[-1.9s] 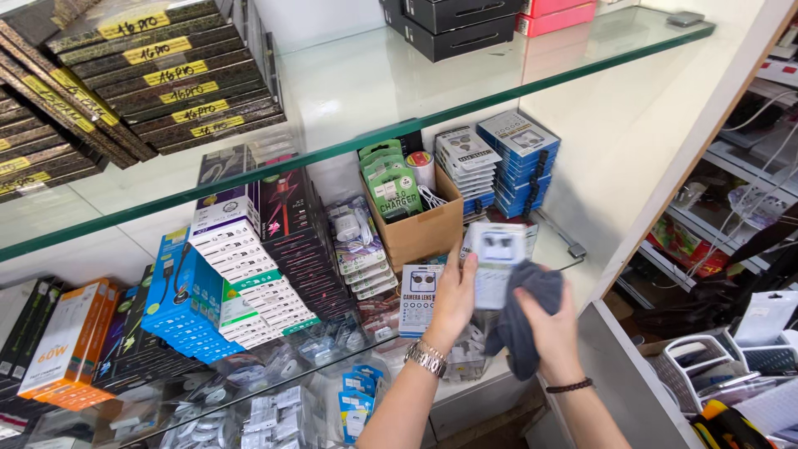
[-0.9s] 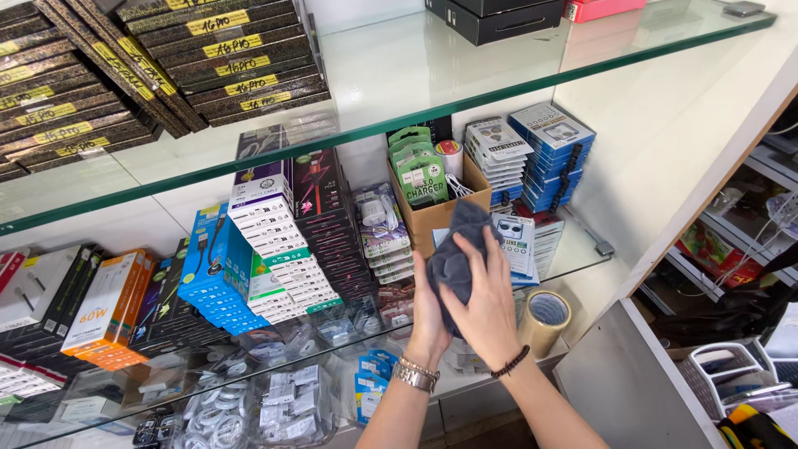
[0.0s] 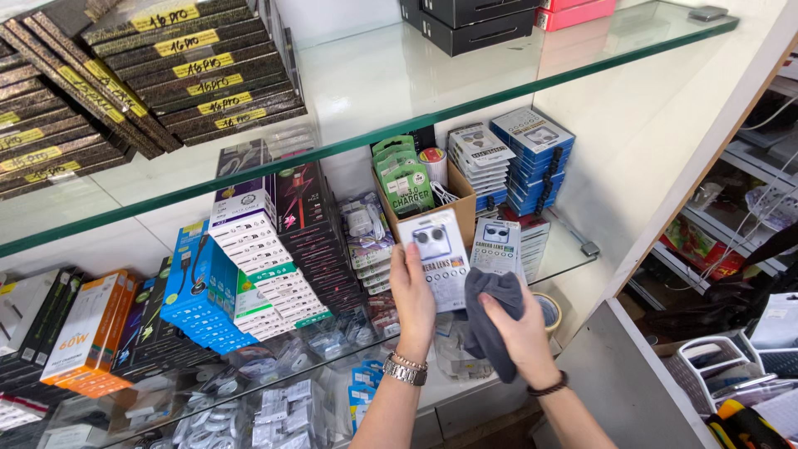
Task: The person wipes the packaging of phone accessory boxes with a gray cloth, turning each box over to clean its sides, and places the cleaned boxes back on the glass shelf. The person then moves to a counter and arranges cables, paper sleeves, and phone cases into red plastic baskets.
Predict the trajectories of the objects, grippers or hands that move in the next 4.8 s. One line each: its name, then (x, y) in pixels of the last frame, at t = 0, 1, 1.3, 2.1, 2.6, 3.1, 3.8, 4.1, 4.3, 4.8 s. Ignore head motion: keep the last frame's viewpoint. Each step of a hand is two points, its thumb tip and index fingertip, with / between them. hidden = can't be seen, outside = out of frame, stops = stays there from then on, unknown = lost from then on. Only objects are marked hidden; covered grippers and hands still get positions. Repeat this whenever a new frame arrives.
gray cleaning cloth: (493, 318) (568, 290) (584, 272) (472, 293) (463, 266) (480, 291) (524, 307) (567, 285) (626, 326) (623, 348)
white and blue camera lens box: (435, 258) (508, 245) (502, 237) (501, 240) (501, 240) (501, 240) (501, 240) (501, 240) (501, 240) hidden
white and blue camera lens box: hidden (430, 299) (430, 299) (435, 279) (436, 293) (444, 262) (450, 245) (476, 282) (531, 326) (501, 260)
left hand: (412, 247)/(426, 252) (491, 248)/(495, 231) (515, 253)/(500, 232) (435, 276)/(438, 268) (442, 297)/(437, 276) (433, 266)/(441, 260) (429, 240)/(447, 234) (466, 263)/(485, 268) (516, 303)/(530, 301) (487, 244)/(479, 241)
right hand: (488, 287)/(489, 273) (574, 265)/(576, 256) (600, 251)/(600, 243) (461, 289)/(478, 248) (457, 239)/(464, 216) (470, 277)/(480, 255) (523, 280)/(514, 269) (557, 274)/(558, 243) (630, 294)/(626, 260) (519, 259)/(521, 238)

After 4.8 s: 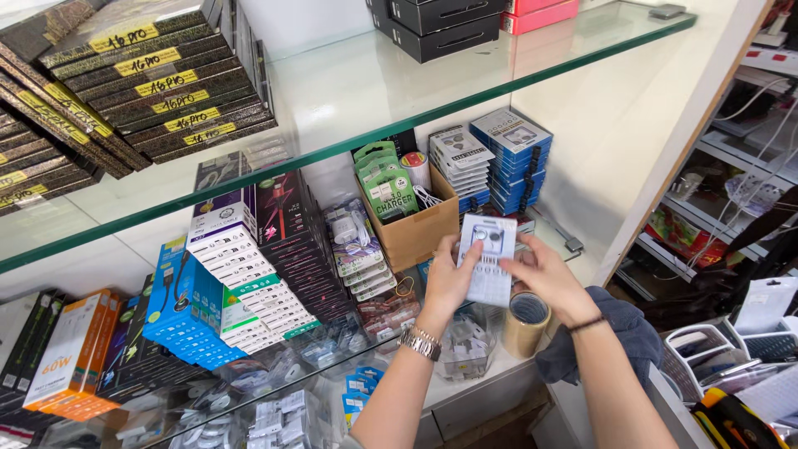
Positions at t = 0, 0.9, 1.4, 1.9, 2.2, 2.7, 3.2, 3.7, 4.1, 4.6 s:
stack of blue camera lens boxes: hidden (459, 242) (451, 256) (380, 292) (357, 330) (363, 330) (389, 328) (404, 287) (452, 264) (512, 193)
left hand: (473, 245)/(466, 241) (452, 281)/(413, 233) (452, 283)/(418, 241) (393, 312)/(365, 285) (350, 345)/(356, 323) (350, 348)/(371, 318) (377, 337)/(392, 311) (408, 293)/(381, 256) (447, 297)/(434, 244) (460, 221)/(429, 181)
right hand: (505, 257)/(507, 236) (468, 266)/(474, 226) (489, 251)/(465, 241) (421, 287)/(417, 268) (407, 286)/(411, 283) (413, 262)/(412, 274) (435, 253)/(408, 274) (439, 307)/(420, 301) (463, 288)/(456, 232) (538, 213)/(546, 184)

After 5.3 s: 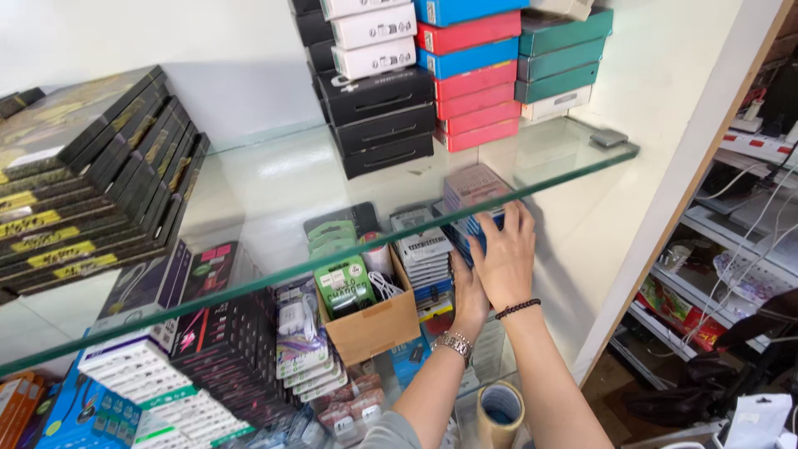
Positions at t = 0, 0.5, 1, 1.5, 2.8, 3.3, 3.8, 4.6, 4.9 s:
left hand: (485, 246)/(450, 230) (502, 252)/(447, 229) (501, 345)/(511, 330) (470, 392)/(485, 381) outside outside outside outside outside
right hand: (473, 237)/(480, 205) (470, 229)/(481, 196) (520, 331)/(526, 316) (587, 395)/(614, 378) outside/(237, 417) outside outside outside outside

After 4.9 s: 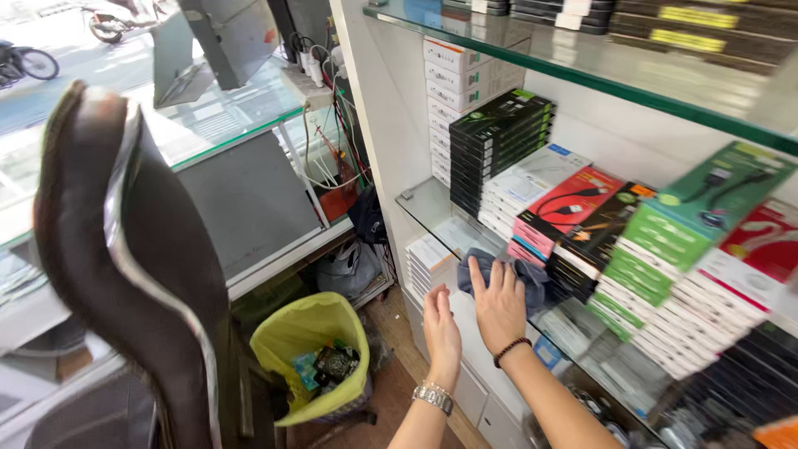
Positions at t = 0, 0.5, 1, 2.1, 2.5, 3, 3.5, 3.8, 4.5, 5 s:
gray cleaning cloth: (501, 281) (429, 218) (442, 232) outside outside outside outside outside hidden hidden
left hand: (440, 291)/(446, 283) (403, 262)/(414, 258) (412, 261)/(423, 257) (615, 429)/(627, 424) outside outside outside outside unknown
right hand: (484, 289)/(475, 254) (416, 241)/(417, 206) (427, 256)/(422, 220) outside outside outside outside unknown

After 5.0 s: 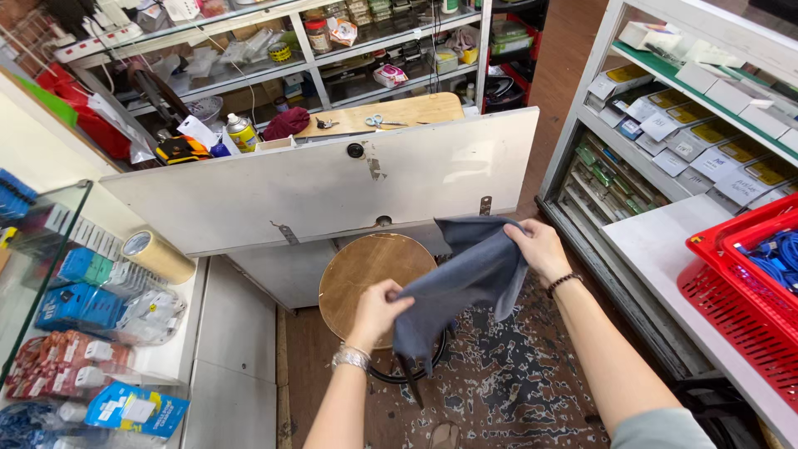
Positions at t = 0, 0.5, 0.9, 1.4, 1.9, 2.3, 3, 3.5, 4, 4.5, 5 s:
gray cleaning cloth: (459, 284) (401, 241) (370, 282) hidden hidden hidden hidden hidden hidden hidden hidden
left hand: (412, 302)/(402, 297) (336, 253)/(340, 245) (416, 266)/(415, 257) (684, 285)/(690, 278) outside outside outside outside outside outside outside
right hand: (507, 227)/(509, 233) (453, 242)/(443, 228) (453, 260)/(451, 253) (713, 305)/(705, 295) outside outside outside outside outside outside outside

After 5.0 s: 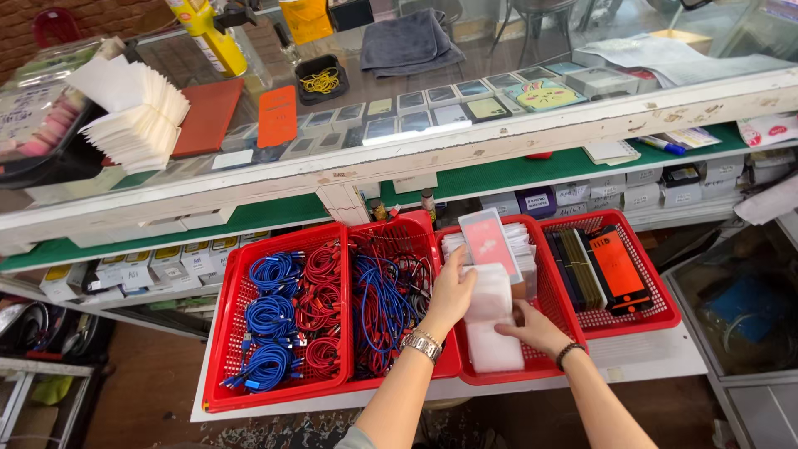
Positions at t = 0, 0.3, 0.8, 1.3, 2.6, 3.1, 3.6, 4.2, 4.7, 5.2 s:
banded bundle of white paper sleeves: (491, 318) (493, 251) (244, 125) (183, 102) stops
orange screen protector in translucent sleeve: (489, 243) (489, 243) (489, 243) (489, 243) (485, 251) (534, 234) (518, 309) (508, 321) (501, 330) (493, 332)
orange and black screen protector: hidden hidden hidden hidden (468, 293) (471, 277) (481, 268) (528, 259) (607, 269) (620, 269)
translucent white sleeve: hidden hidden hidden hidden (468, 295) (472, 282) (483, 280) (511, 310) (421, 288) (410, 316)
left hand: (474, 269)/(463, 242) (440, 238)/(416, 217) (240, 172)/(236, 162) (281, 197)/(294, 189) (446, 257)/(450, 251) (466, 257)/(467, 247) (477, 245)/(484, 242) (520, 274)/(523, 282) (404, 251)/(395, 252) (404, 283)/(382, 254)
right hand: (485, 320)/(501, 295) (506, 242)/(502, 239) (285, 141)/(303, 116) (246, 133)/(255, 115) (475, 261)/(479, 250) (532, 250)/(529, 244) (491, 292)/(483, 281) (553, 234)/(547, 224) (610, 226)/(625, 196) (498, 353)/(497, 306)

